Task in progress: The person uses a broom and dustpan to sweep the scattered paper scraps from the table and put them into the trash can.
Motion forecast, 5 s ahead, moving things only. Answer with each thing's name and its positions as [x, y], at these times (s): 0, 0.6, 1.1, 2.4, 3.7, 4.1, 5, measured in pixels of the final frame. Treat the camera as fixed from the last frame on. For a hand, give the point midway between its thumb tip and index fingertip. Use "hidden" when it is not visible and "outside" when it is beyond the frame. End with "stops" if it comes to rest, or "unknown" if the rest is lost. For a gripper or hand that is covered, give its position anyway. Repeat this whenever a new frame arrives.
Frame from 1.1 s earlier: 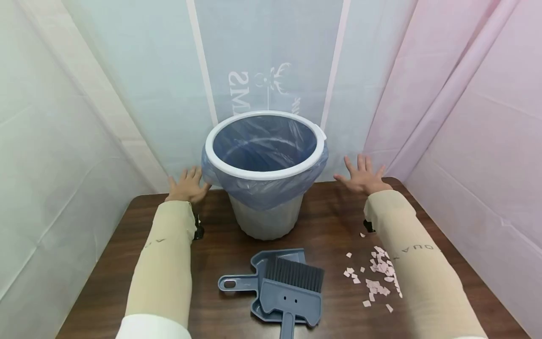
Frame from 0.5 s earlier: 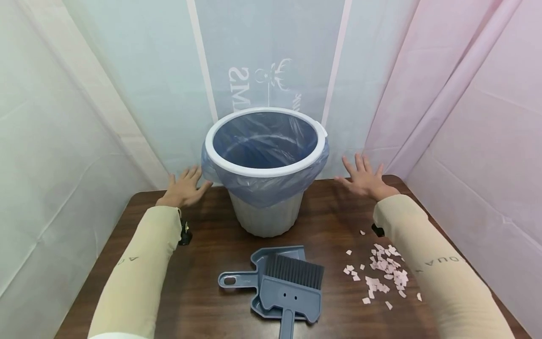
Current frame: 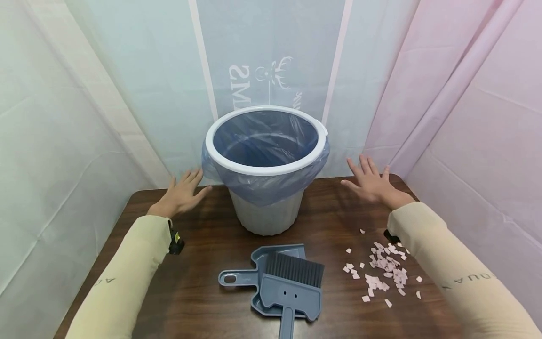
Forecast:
blue-gray hand broom with black bristles: [291, 285] [291, 285] [291, 285] [291, 285] [292, 284] [292, 283] [294, 268]
left hand: [208, 178] [209, 190] [212, 212] [247, 276] [249, 278] [249, 278] [254, 280]
right hand: [350, 168] [356, 176] [345, 204] [286, 315] [282, 336] [281, 329] [295, 288]

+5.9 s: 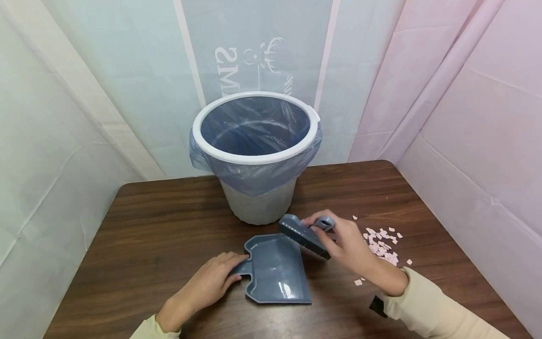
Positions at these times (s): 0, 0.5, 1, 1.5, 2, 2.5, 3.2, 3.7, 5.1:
blue-gray hand broom with black bristles: [306, 235] [334, 211] [358, 196] [360, 201] [354, 212] [348, 221] [355, 232] [361, 245] [328, 208]
pile of pink paper scraps: [362, 262] [362, 262] [362, 262] [362, 262] [360, 261] [358, 261] [349, 264] [347, 264] [325, 262]
right hand: [315, 227] [346, 200] [368, 183] [370, 189] [362, 206] [355, 216] [365, 218] [369, 233] [338, 203]

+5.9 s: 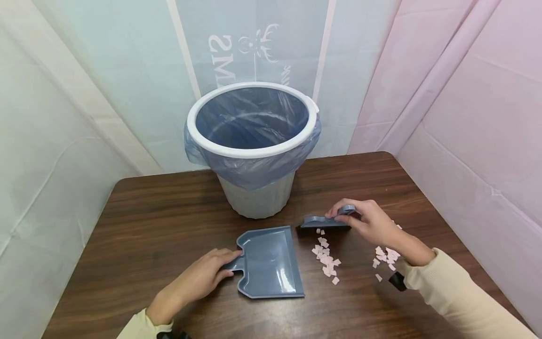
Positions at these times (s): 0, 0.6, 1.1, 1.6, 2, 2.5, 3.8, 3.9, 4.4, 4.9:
blue-gray hand broom with black bristles: [325, 222] [332, 229] [345, 264] [342, 259] [338, 241] [348, 235] [297, 245] [293, 245] [285, 253] [305, 246]
pile of pink paper scraps: [325, 257] [326, 259] [321, 252] [318, 251] [325, 265] [324, 255] [291, 261] [289, 262] [270, 264] [271, 263]
right hand: [338, 218] [348, 222] [356, 245] [348, 240] [347, 220] [358, 216] [301, 235] [297, 236] [290, 235] [314, 224]

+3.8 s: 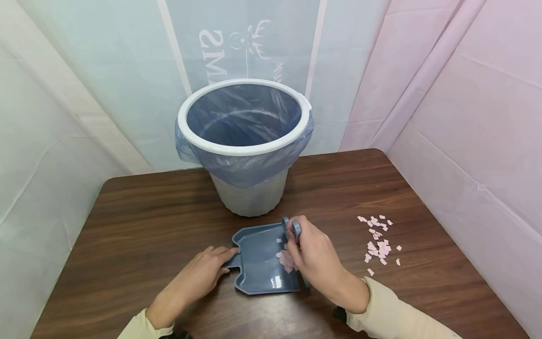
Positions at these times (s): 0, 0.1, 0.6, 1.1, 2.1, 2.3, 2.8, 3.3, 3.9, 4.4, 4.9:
blue-gray dustpan: [263, 259] [263, 259] [262, 260] [263, 260] [262, 259] [262, 260] [260, 259] [241, 256] [203, 247] [153, 214] [119, 174]
blue-gray hand broom with black bristles: [290, 243] [287, 243] [279, 251] [299, 243] [342, 237] stops
pile of pink paper scraps: [285, 259] [283, 260] [264, 262] [264, 262] [264, 262] [264, 262] [262, 262] [244, 259] [208, 251] [160, 216] [126, 177]
left hand: [236, 262] [236, 262] [235, 262] [235, 262] [235, 263] [235, 262] [234, 263] [213, 261] [169, 255] [110, 226] [60, 178]
right hand: [294, 232] [291, 233] [284, 233] [308, 221] [354, 212] stops

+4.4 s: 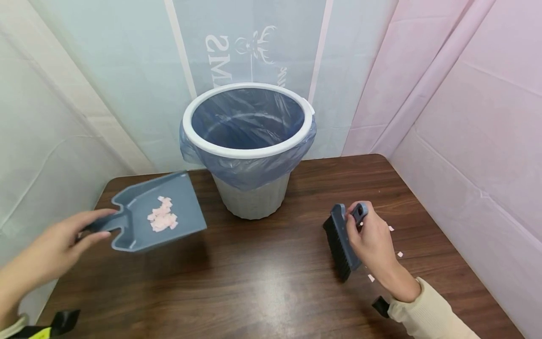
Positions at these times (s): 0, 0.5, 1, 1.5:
blue-gray dustpan: [156, 214] [124, 174] [114, 111] [180, 78]
pile of pink paper scraps: [163, 216] [131, 176] [125, 114] [187, 86]
left hand: [114, 225] [67, 177] [52, 111] [125, 73]

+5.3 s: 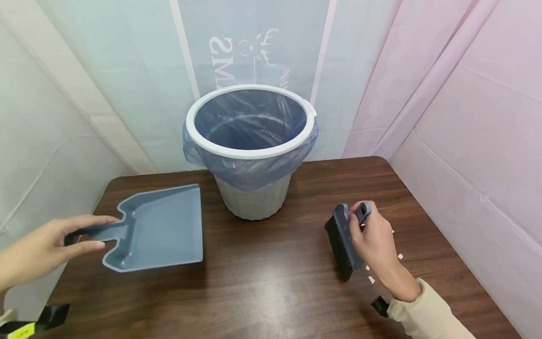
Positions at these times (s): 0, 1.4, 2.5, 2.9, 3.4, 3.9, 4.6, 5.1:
blue-gray dustpan: [159, 229] [238, 277] [243, 275] stops
blue-gray hand broom with black bristles: [345, 240] [345, 239] [369, 232] [402, 232] [420, 249] [405, 266] [371, 258] [350, 253]
pile of pink paper scraps: hidden hidden [377, 248] [377, 248] [377, 248] [377, 243] [356, 246] [331, 238]
left hand: [110, 233] [209, 278] [214, 276] stops
right hand: [359, 214] [359, 213] [392, 205] [429, 207] [442, 221] [417, 233] [383, 231] [365, 228]

